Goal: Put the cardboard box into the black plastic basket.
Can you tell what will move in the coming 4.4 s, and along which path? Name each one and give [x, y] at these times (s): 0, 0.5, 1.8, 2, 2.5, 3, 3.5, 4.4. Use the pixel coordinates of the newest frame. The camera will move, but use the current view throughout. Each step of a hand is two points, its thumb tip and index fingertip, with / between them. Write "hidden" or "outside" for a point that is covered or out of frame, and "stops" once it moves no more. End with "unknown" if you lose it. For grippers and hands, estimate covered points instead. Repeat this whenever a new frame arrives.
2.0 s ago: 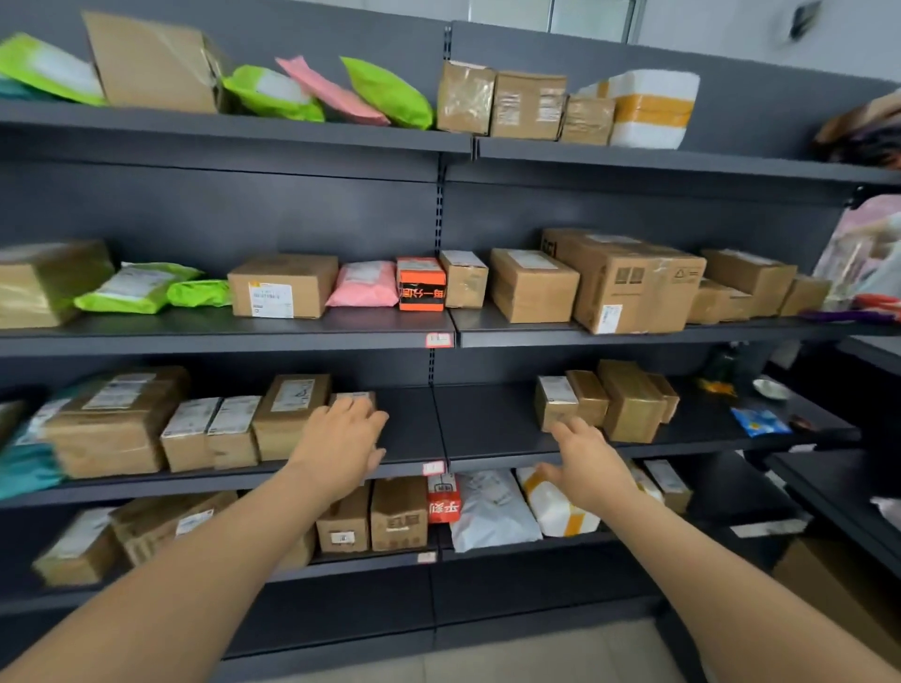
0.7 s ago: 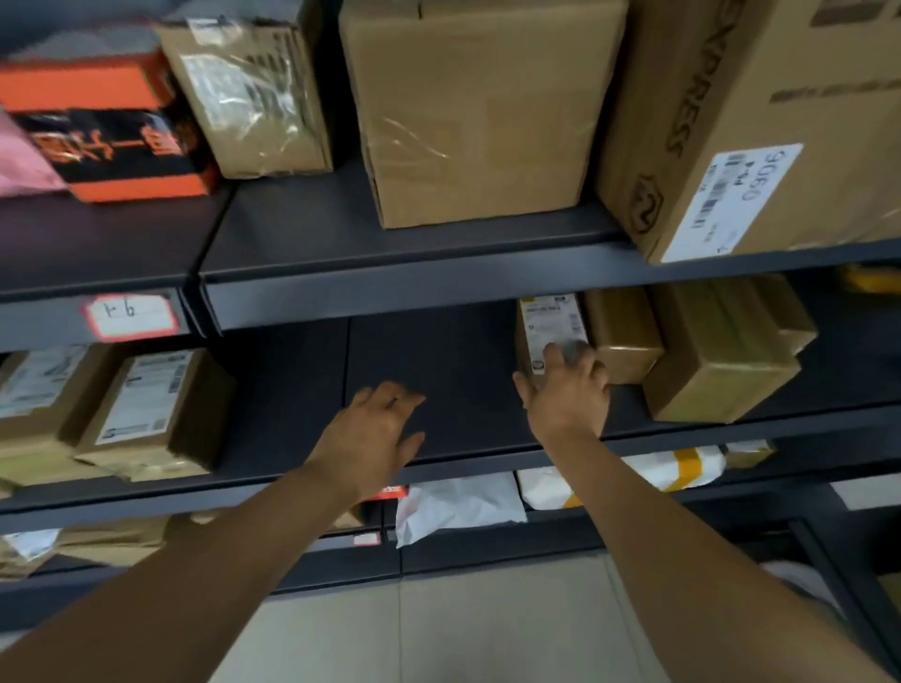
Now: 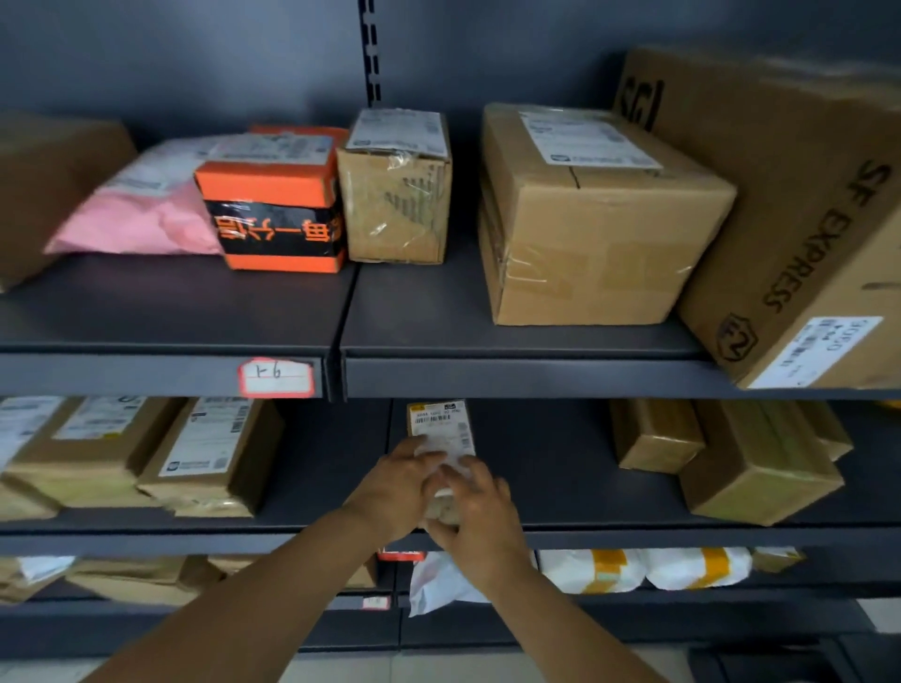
narrow cardboard box with white label: [441, 444] [438, 447] [331, 439] [320, 441] [318, 448] stops
small taped cardboard box with white label: [656, 434] [656, 434] [473, 462] [465, 459] [471, 455] [480, 457] [433, 443] [418, 439]
left hand: [443, 471]/[450, 451] [480, 488]/[446, 421] [369, 463]/[345, 413] [376, 499]/[365, 449] [479, 479]/[444, 466] [483, 523]/[435, 432] [469, 479]/[416, 431] [570, 488]/[571, 438]
right hand: [428, 514]/[434, 462] [589, 476]/[606, 425] [508, 466]/[525, 434] [447, 468]/[488, 405] [499, 462]/[477, 466] [517, 475]/[528, 444] [557, 498]/[562, 459] [727, 462]/[791, 428]

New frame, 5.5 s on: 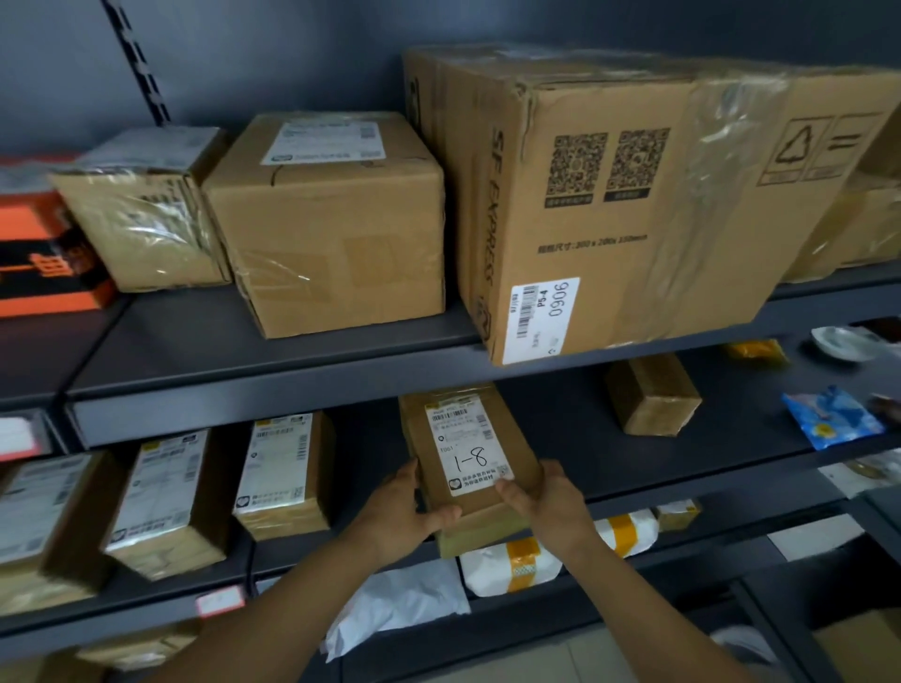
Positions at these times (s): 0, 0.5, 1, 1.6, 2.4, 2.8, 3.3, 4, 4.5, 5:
cardboard box marked 1-8: [470, 462] [410, 462] [393, 463] [385, 455] stops
small cardboard box with red-bordered sticker: [653, 394] [653, 394] [653, 394] [682, 387] [620, 412] [599, 451] [588, 425] [577, 445] [607, 476] [671, 659]
left hand: [463, 510]/[440, 456] [390, 498]/[390, 443] [368, 522]/[357, 477] [507, 477]/[509, 433] [545, 485]/[533, 441] [536, 459]/[530, 433] [571, 417]/[517, 424] [561, 509]/[535, 404] [574, 525]/[570, 417] [589, 642]/[673, 532]
right hand: [496, 478]/[523, 469] [428, 469]/[456, 459] [432, 461]/[466, 442] [653, 421]/[705, 394] [627, 411]/[634, 402] [584, 433]/[594, 381] [595, 408]/[572, 406] [610, 491]/[594, 382] [643, 537]/[618, 424] outside/[713, 603]

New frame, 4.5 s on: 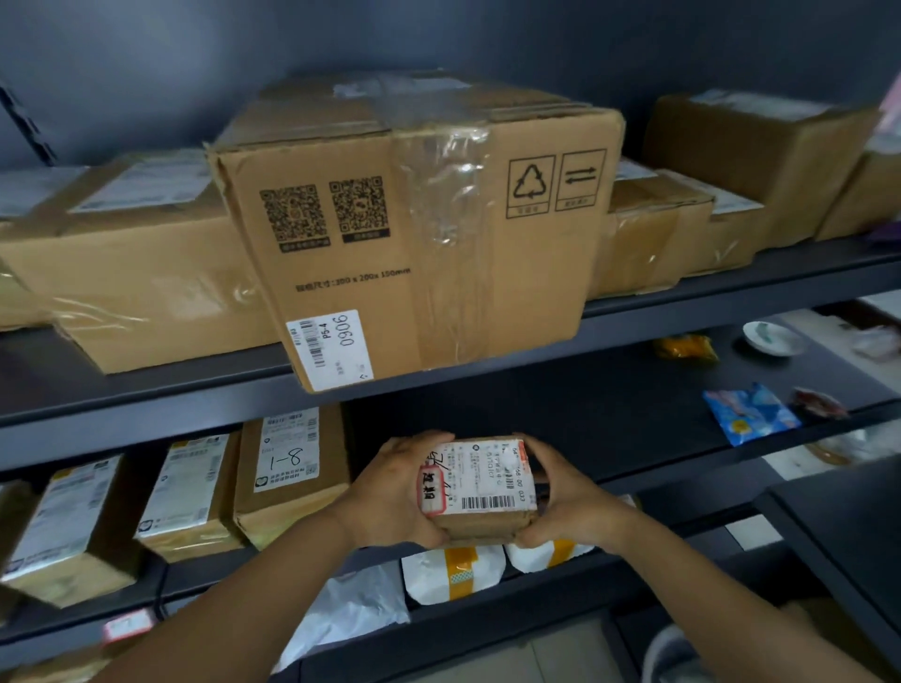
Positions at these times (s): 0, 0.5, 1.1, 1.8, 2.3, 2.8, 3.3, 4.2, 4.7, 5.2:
small cardboard box with red-bordered sticker: [477, 487] [458, 674] hidden hidden hidden hidden hidden hidden hidden hidden
left hand: [451, 537]/[457, 429] [424, 654]/[491, 545] unknown
right hand: [519, 545]/[506, 434] outside/[554, 609] unknown

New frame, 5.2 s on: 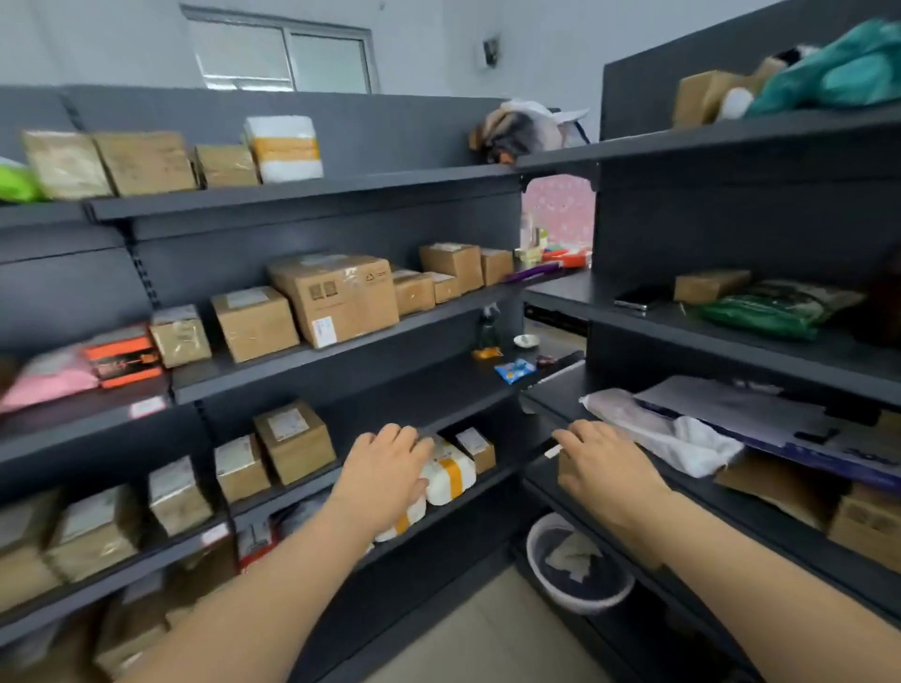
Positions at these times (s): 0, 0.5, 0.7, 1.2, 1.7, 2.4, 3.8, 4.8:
left hand: [431, 485]/[428, 448] [353, 411]/[355, 378] [365, 410]/[370, 383] [430, 439]/[438, 421] [468, 463]/[471, 452] [450, 478]/[449, 449] [406, 477]/[400, 464] [382, 519]/[366, 494]
right hand: [552, 471]/[547, 425] [454, 412]/[457, 376] [447, 414]/[451, 382] [481, 406]/[485, 385] [501, 445]/[507, 430] [472, 460]/[485, 444] [424, 489]/[416, 464] [377, 502]/[372, 489]

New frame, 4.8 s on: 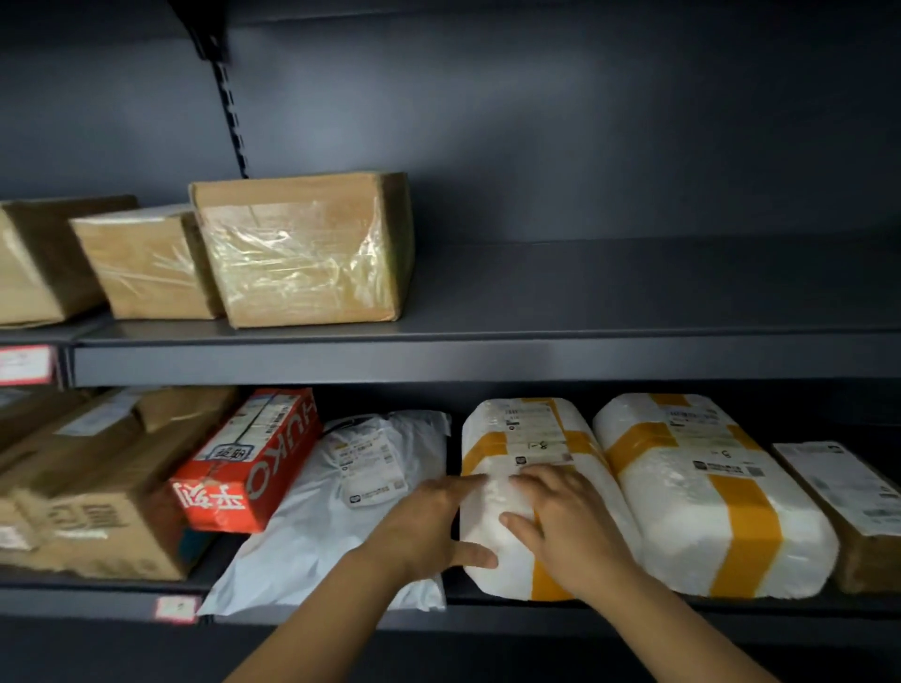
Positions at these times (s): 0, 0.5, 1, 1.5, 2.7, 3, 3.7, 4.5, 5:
red HUKO box: [249, 458] [249, 458] [249, 458] [277, 460] [319, 473] [281, 492] hidden hidden hidden
left hand: [495, 555]/[485, 467] [343, 540]/[325, 499] [352, 544]/[357, 500] [281, 487]/[219, 474] [281, 543]/[244, 445] [231, 578]/[201, 470] unknown
right hand: [498, 503]/[502, 462] [380, 519]/[378, 470] [385, 540]/[375, 490] [356, 527]/[378, 499] [379, 442]/[386, 427] [359, 461]/[377, 467] unknown

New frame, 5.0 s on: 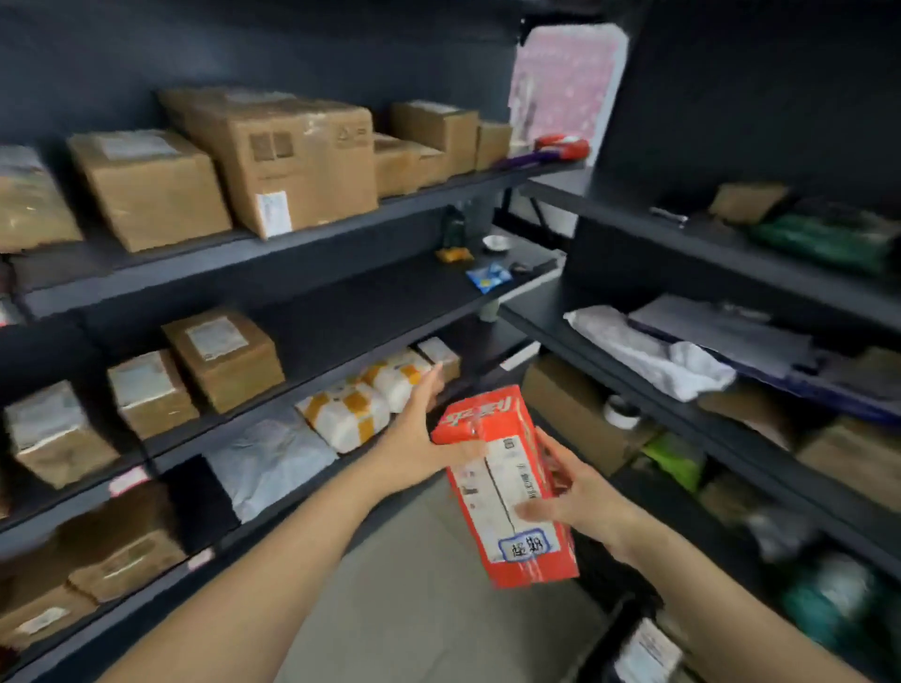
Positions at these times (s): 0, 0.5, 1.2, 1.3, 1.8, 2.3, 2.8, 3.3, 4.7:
red HUKO box: [504, 486] outside outside outside outside outside outside hidden hidden
left hand: [487, 450]/[443, 366] [891, 652]/[819, 573] outside outside outside outside [761, 602]/[774, 557] [272, 590]/[269, 508] [83, 590]/[75, 556]
right hand: [518, 516]/[523, 433] outside/[889, 626] outside outside outside outside [859, 662]/[870, 602] [478, 539]/[467, 467] [151, 562]/[160, 512]

